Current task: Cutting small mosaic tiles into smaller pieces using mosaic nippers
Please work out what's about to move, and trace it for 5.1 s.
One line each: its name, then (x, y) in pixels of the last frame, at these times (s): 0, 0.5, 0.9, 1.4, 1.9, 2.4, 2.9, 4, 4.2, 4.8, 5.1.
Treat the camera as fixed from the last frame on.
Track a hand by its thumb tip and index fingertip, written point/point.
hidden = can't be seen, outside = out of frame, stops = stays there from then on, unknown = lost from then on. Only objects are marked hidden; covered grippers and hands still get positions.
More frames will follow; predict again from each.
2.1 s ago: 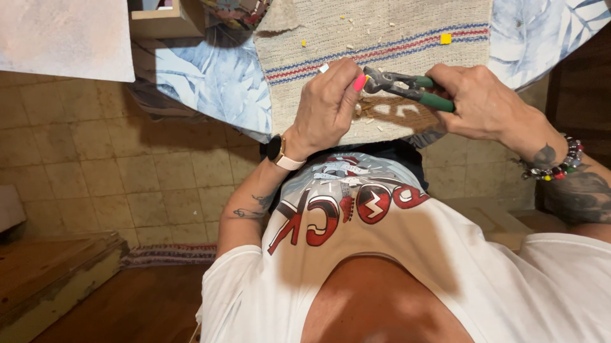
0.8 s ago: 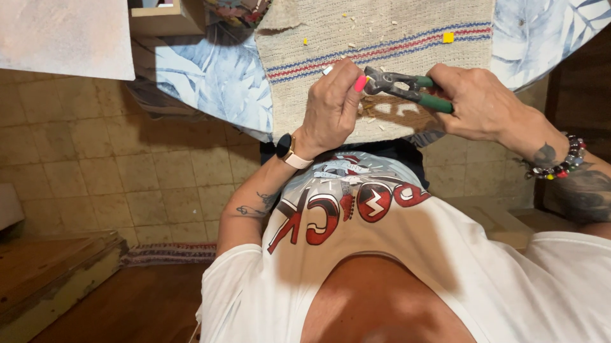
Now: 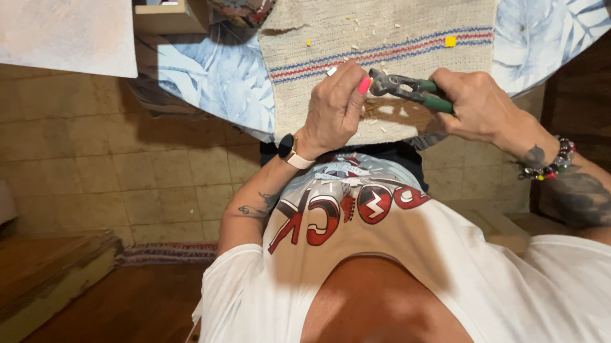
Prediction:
green-handled mosaic nippers: (407, 89) (405, 95) (410, 88) (436, 79) (434, 74) (402, 93) (401, 99) stops
small yellow mosaic tile piece: (370, 83) (372, 79) (374, 81) (381, 95) hidden hidden hidden hidden hidden hidden hidden
left hand: (365, 81)/(362, 90) (365, 77)/(365, 91) (368, 82)/(369, 96) (377, 94)/(383, 107) (372, 89)/(365, 112) (344, 77)/(348, 92) (344, 83)/(342, 95) (350, 84)/(346, 88) (347, 84)/(339, 97) stops
right hand: (434, 109)/(440, 94) (429, 115)/(429, 104) (419, 112)/(420, 90) (385, 99)/(400, 82) (402, 96)/(403, 85) (409, 120)/(405, 91) (410, 122)/(404, 95) (413, 125)/(406, 98) (409, 123)/(405, 98) (420, 127)/(406, 97) (417, 123)/(410, 98)

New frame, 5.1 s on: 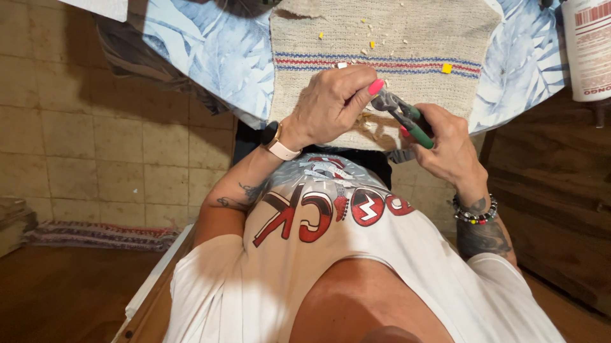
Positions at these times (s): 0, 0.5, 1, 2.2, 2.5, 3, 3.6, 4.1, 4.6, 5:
green-handled mosaic nippers: (401, 113) (402, 115) (403, 117) (382, 91) stops
small yellow mosaic tile piece: hidden hidden hidden (414, 73) outside outside outside outside stops
left hand: (379, 85)/(364, 95) (375, 86)/(380, 97) (372, 88)/(384, 95) (423, 57)/(411, 83) (428, 14)/(428, 6) outside outside outside/(399, 1) outside/(395, 2) outside/(396, 3)
right hand: (414, 138)/(411, 113) (406, 136)/(410, 113) (413, 138)/(414, 122) (412, 76)/(413, 68) outside outside outside outside outside outside

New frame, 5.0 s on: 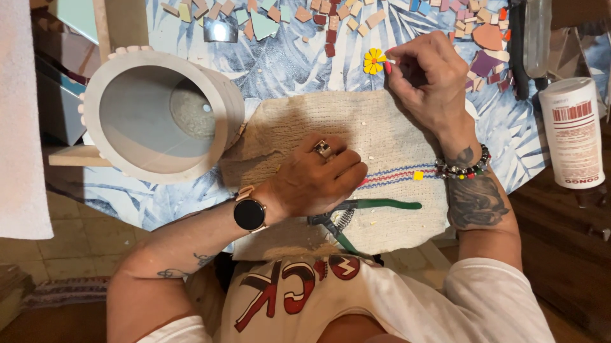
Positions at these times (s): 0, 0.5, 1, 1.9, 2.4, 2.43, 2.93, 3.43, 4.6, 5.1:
left hand: (358, 166)/(351, 173) (358, 168)/(352, 172) (357, 169)/(353, 172) (356, 170)/(352, 177) (357, 167)/(356, 159) (358, 169)/(353, 161) (350, 160)/(354, 153) (351, 156)/(360, 149) (366, 156)/(367, 151) (364, 157)/(368, 153)
right hand: (392, 60)/(394, 53) (390, 60)/(389, 52) (389, 61)/(389, 55) (391, 63)/(389, 55) (401, 60)/(400, 58) (404, 59)/(403, 57) (408, 65)/(406, 56) (404, 70)/(409, 58) (603, 31)/(596, 55) (601, 61)/outside

